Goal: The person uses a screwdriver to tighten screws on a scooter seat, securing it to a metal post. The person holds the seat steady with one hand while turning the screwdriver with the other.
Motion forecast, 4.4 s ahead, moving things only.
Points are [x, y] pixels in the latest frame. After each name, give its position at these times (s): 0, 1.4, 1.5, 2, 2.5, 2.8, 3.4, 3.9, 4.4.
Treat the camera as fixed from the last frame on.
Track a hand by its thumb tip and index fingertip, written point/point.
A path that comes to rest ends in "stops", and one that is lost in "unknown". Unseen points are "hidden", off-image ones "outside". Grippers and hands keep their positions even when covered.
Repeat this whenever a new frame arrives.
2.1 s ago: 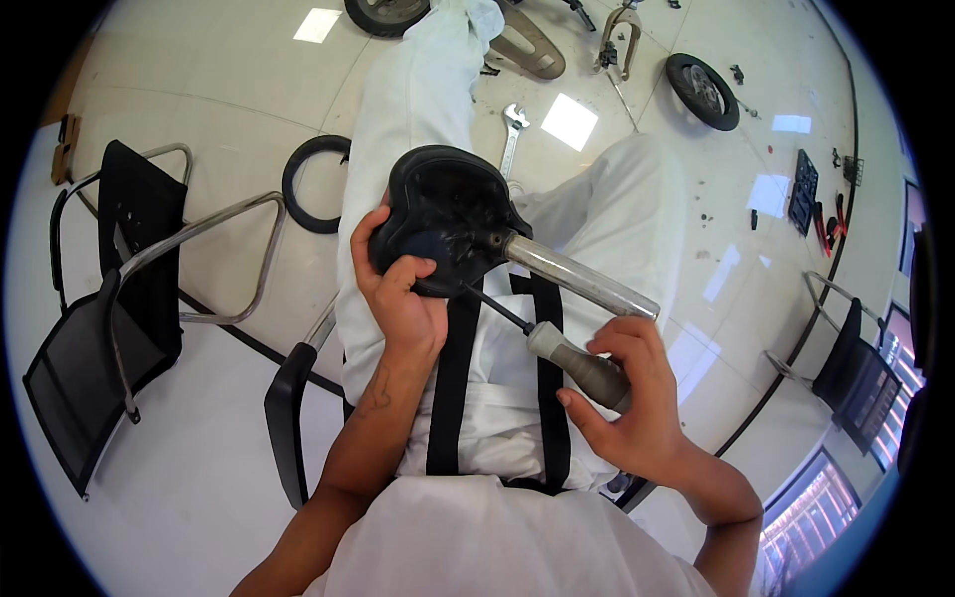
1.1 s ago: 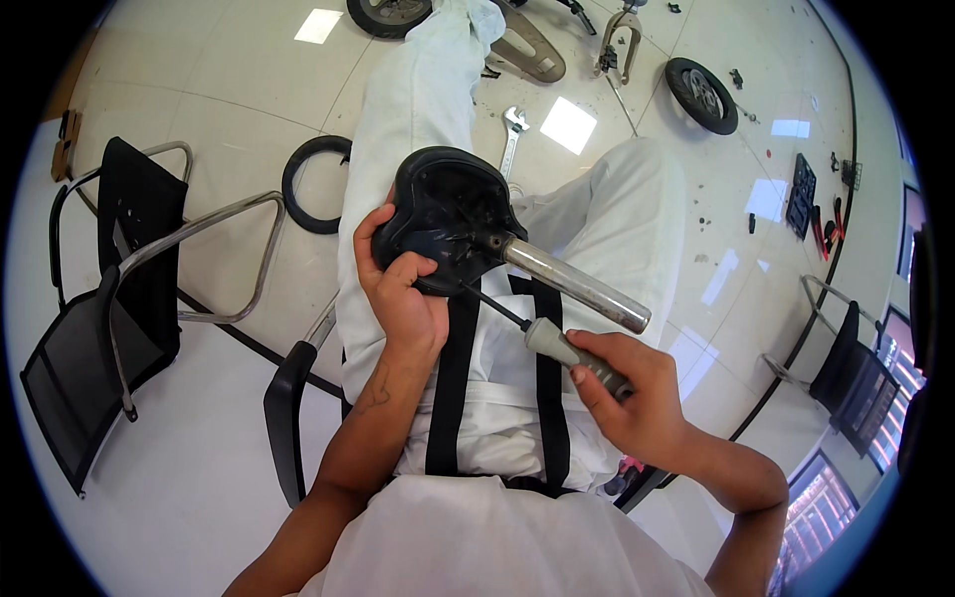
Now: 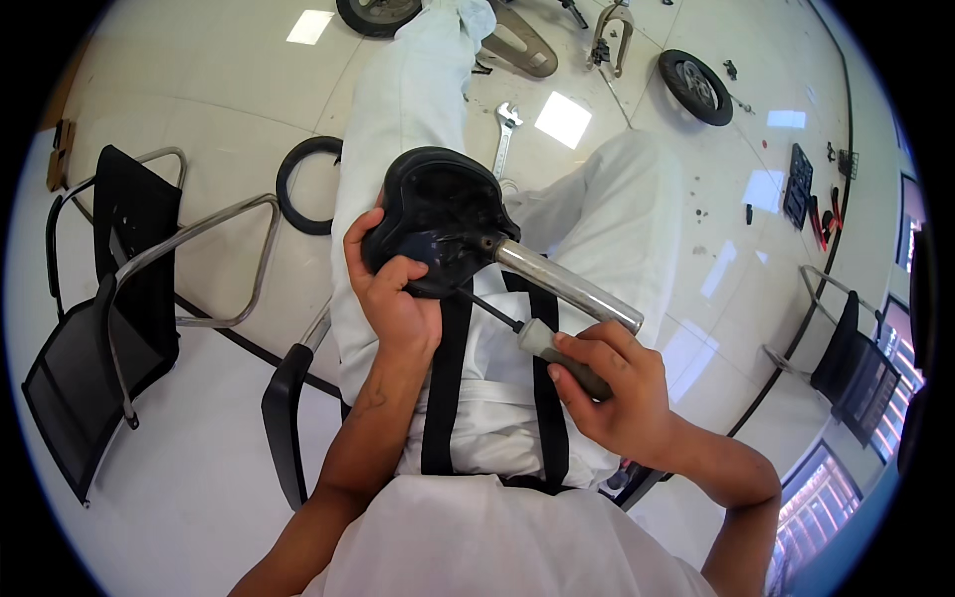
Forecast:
right hand: [558, 374]/[561, 339] [577, 340]/[569, 347] [580, 347]/[579, 351] [572, 382]/[560, 351] [559, 373]/[558, 337] [561, 361]/[559, 340] [566, 350]/[546, 352] [561, 390]/[576, 353] [551, 383]/[554, 344]

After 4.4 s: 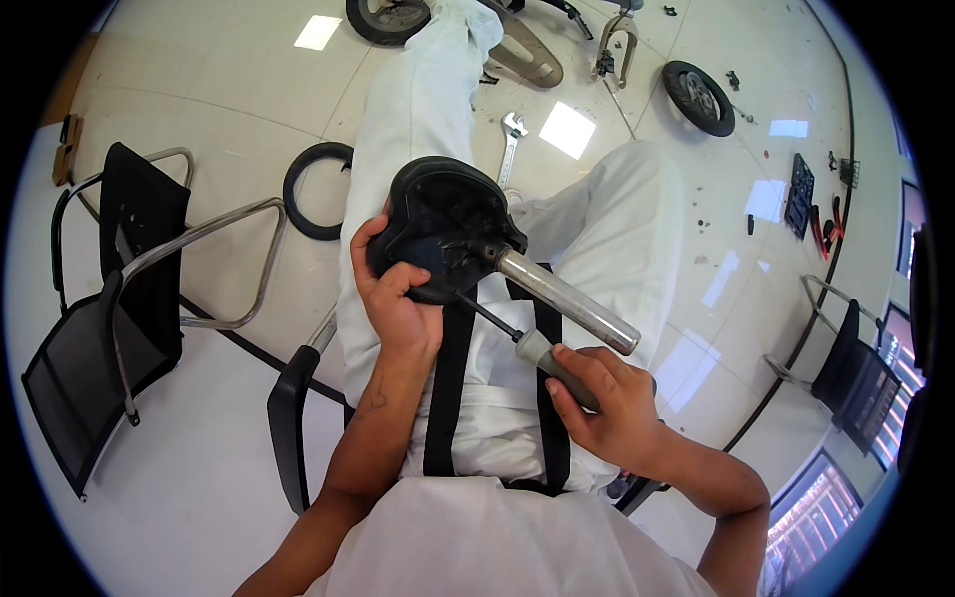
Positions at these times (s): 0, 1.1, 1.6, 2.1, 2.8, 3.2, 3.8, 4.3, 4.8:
black scooter seat with metal post: [455, 237] [457, 238] [456, 236] [452, 234] [454, 235] [455, 233] [463, 235] [582, 279] [615, 249]
gray-handled screwdriver: [536, 349] [540, 346] [540, 344] [535, 337] [542, 337] [550, 334] [763, 297] [661, 250] [658, 213]
left hand: [419, 278]/[380, 216] [420, 279]/[380, 215] [419, 276]/[381, 213] [417, 274]/[376, 212] [422, 276]/[380, 215] [422, 274]/[375, 213] [413, 267]/[372, 208] [542, 247]/[546, 203] [244, 84]/[236, 88]
right hand: [553, 388]/[557, 349] [569, 361]/[562, 350] [582, 382]/[560, 360] [570, 373]/[553, 349] [559, 366]/[568, 337] [571, 368]/[576, 338] [759, 346]/[747, 282] [614, 298]/[626, 240] [631, 252]/[626, 226]

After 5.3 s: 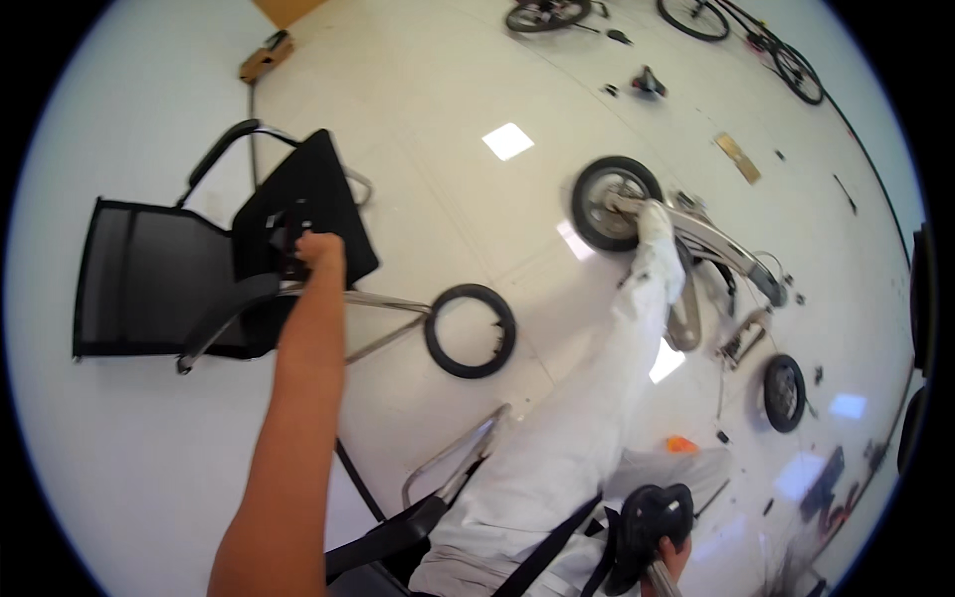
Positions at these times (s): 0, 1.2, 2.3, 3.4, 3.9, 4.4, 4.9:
black scooter seat with metal post: [651, 534] [597, 555] [587, 567] stops
gray-handled screwdriver: [700, 512] [648, 539] [646, 572] [647, 567] [645, 556] [649, 553] [672, 585]
small metal screw: hidden hidden hidden hidden [595, 512] [600, 511] [627, 549]
left hand: [315, 239]/[306, 236] [654, 486]/[654, 483] [597, 522]/[604, 517] [593, 527]/[600, 520] [594, 527]/[602, 515] [595, 531]/[619, 494] [596, 529]/[623, 497]
right hand: [662, 536]/[674, 515] [611, 565]/[632, 545] [644, 589]/[662, 578] [647, 585]/[664, 572] [651, 577]/[663, 560] [657, 572]/[667, 558] outside/[691, 590]

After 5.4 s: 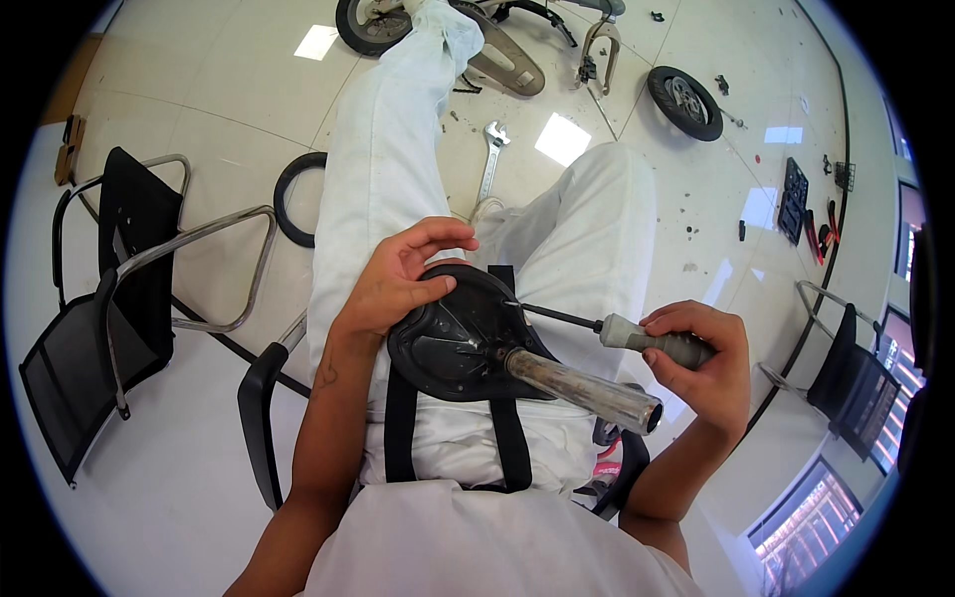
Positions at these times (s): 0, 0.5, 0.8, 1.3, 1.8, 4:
gray-handled screwdriver: [619, 331] [615, 332] [619, 331] [585, 317] [572, 306] [602, 335]
small metal screw: [512, 303] [511, 304] [513, 301] [466, 288] hidden hidden
left hand: [453, 288]/[470, 234] [455, 287]/[469, 234] [455, 287]/[469, 234] [465, 306]/[476, 278] [459, 288]/[461, 273] unknown
right hand: [651, 360]/[654, 332] [645, 358]/[649, 331] [648, 360]/[653, 330] [617, 348]/[623, 317] [613, 351]/[631, 303] [592, 365]/[657, 311]

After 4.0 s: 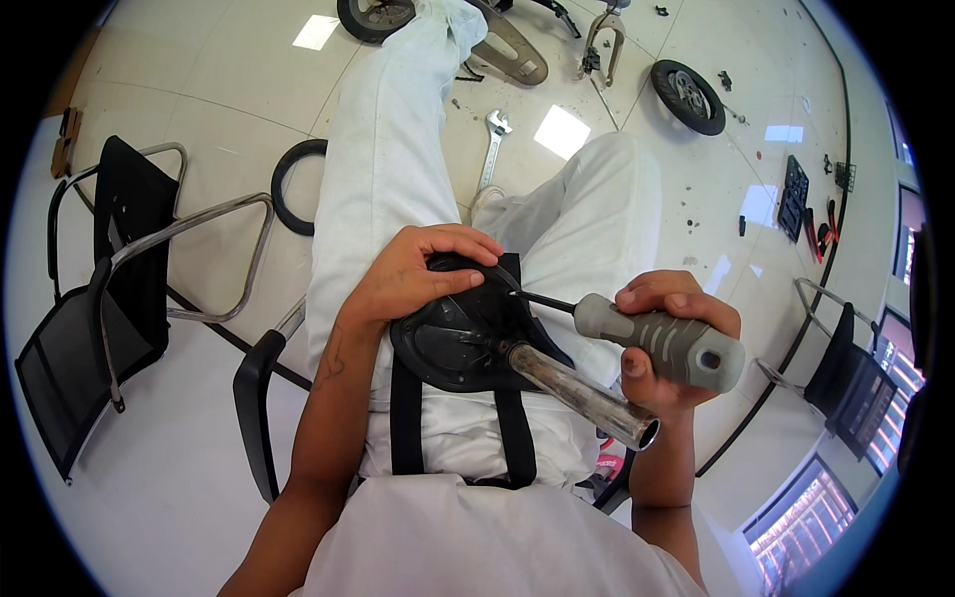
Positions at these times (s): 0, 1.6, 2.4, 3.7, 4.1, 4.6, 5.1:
gray-handled screwdriver: [615, 321] [609, 305] [600, 270] [584, 295] [583, 294] [603, 285] [565, 104]
right hand: [604, 353]/[672, 297] [720, 351]/[724, 262] [699, 286]/[698, 221] [681, 377]/[711, 280] [684, 373]/[714, 278] [683, 372]/[717, 288] [578, 96]/[595, 98]

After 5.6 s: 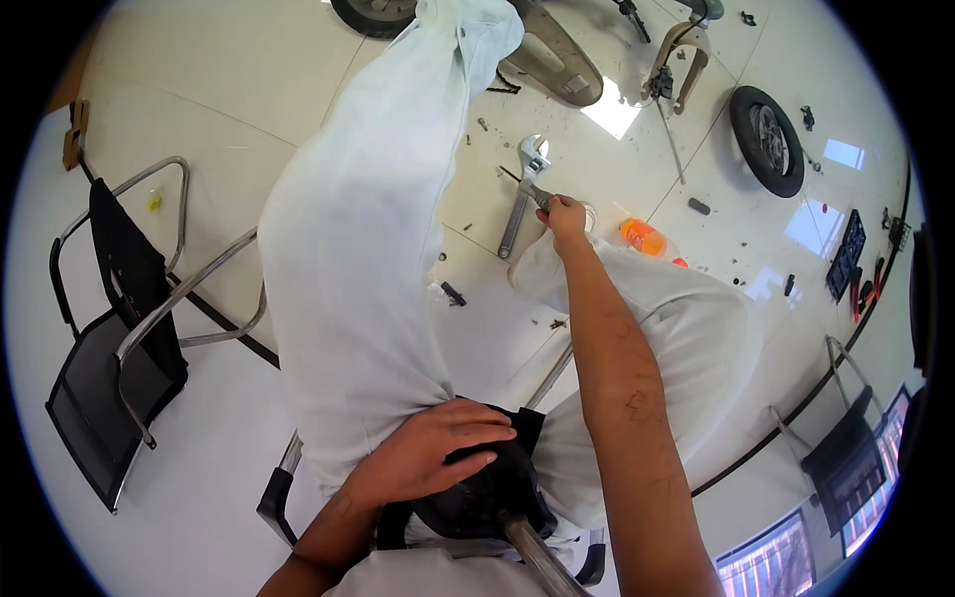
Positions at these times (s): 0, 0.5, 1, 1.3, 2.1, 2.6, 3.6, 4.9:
black scooter seat with metal post: [485, 493] [486, 492] [486, 490] [485, 490] [463, 507] [453, 515] [489, 483] [485, 126]
gray-handled screwdriver: [539, 194] [538, 200] [539, 199] [540, 194] [615, 236] [561, 451] [577, 455] [601, 156]
left hand: [492, 460]/[510, 437] [495, 458]/[513, 436] [497, 458]/[514, 434] [495, 457]/[513, 434] [475, 444]/[486, 422] [453, 464]/[465, 389] [481, 442]/[495, 422] [367, 11]/[396, 22]
right hand: [549, 196]/[545, 197] [552, 200]/[548, 201] [552, 199]/[548, 200] [556, 195]/[551, 195] [695, 290]/[669, 259] [637, 485]/[616, 455] [651, 493]/[639, 466] [604, 154]/[619, 149]

